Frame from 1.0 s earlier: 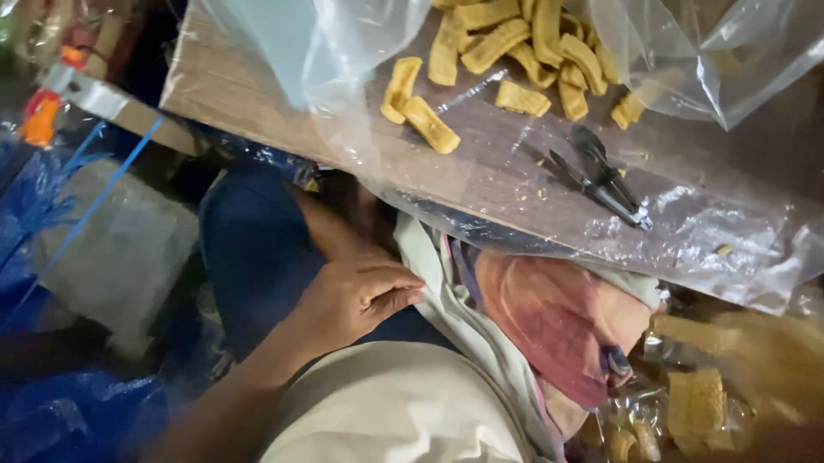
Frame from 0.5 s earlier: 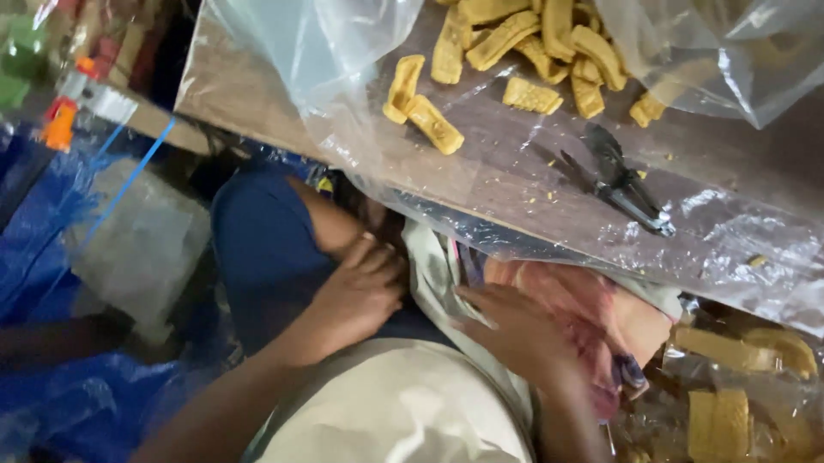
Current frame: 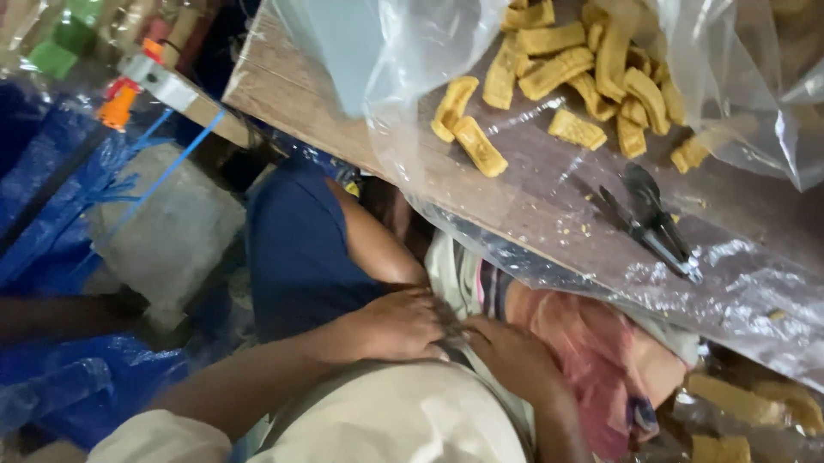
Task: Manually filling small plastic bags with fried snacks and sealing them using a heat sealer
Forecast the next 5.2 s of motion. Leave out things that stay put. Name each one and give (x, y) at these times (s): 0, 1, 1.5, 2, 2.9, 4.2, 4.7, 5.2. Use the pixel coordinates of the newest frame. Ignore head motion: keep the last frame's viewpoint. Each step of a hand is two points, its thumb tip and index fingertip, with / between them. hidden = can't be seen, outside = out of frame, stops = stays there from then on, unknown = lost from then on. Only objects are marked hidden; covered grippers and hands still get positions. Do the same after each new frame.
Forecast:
small black metal tongs: (649, 225) (649, 225) (649, 225) (649, 225) (649, 225) (649, 225) (649, 225) (604, 206)
small clear plastic bag: hidden hidden hidden hidden (350, 107) (448, 285) (405, 297) (402, 269)
left hand: (437, 355)/(434, 332) (410, 265)/(379, 241) (427, 357)/(421, 352) (260, 270)/(248, 242) (353, 91)/(351, 90) (429, 275)/(438, 263) (401, 275)/(406, 274) (377, 281)/(380, 271)
right hand: (468, 338)/(466, 333) (472, 327)/(467, 314) (487, 311)/(477, 300) (464, 322)/(459, 310) (478, 320)/(473, 302) (474, 284)/(471, 287) (562, 257)/(585, 230) (594, 236)/(616, 213)

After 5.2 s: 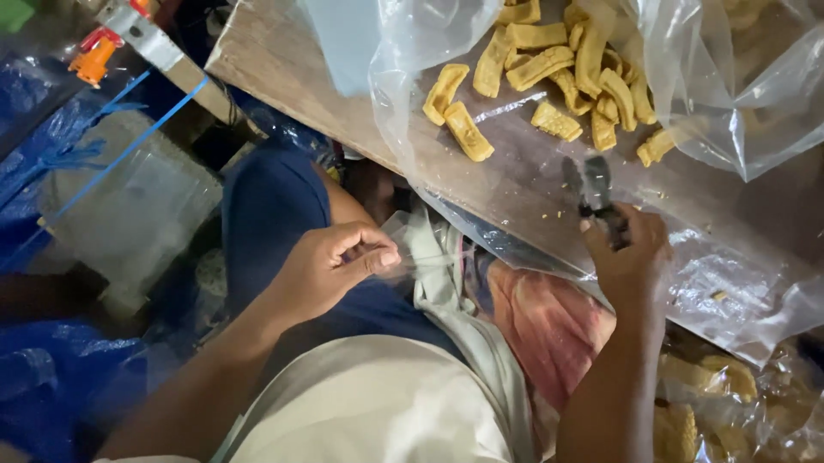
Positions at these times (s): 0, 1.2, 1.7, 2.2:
small black metal tongs: (597, 203) (619, 284) (554, 308) (549, 165)
small clear plastic bag: (415, 251) (461, 252) (461, 283) (391, 284)
curved yellow fried snack piece: (469, 131) (549, 233) (486, 264) (385, 253)
left hand: (390, 262)/(392, 253) (455, 266)/(442, 252) (454, 286)/(461, 253) (363, 224)/(407, 219)
right hand: (587, 230)/(608, 210) (646, 324)/(660, 294) (573, 342)/(592, 313) (561, 202)/(572, 163)

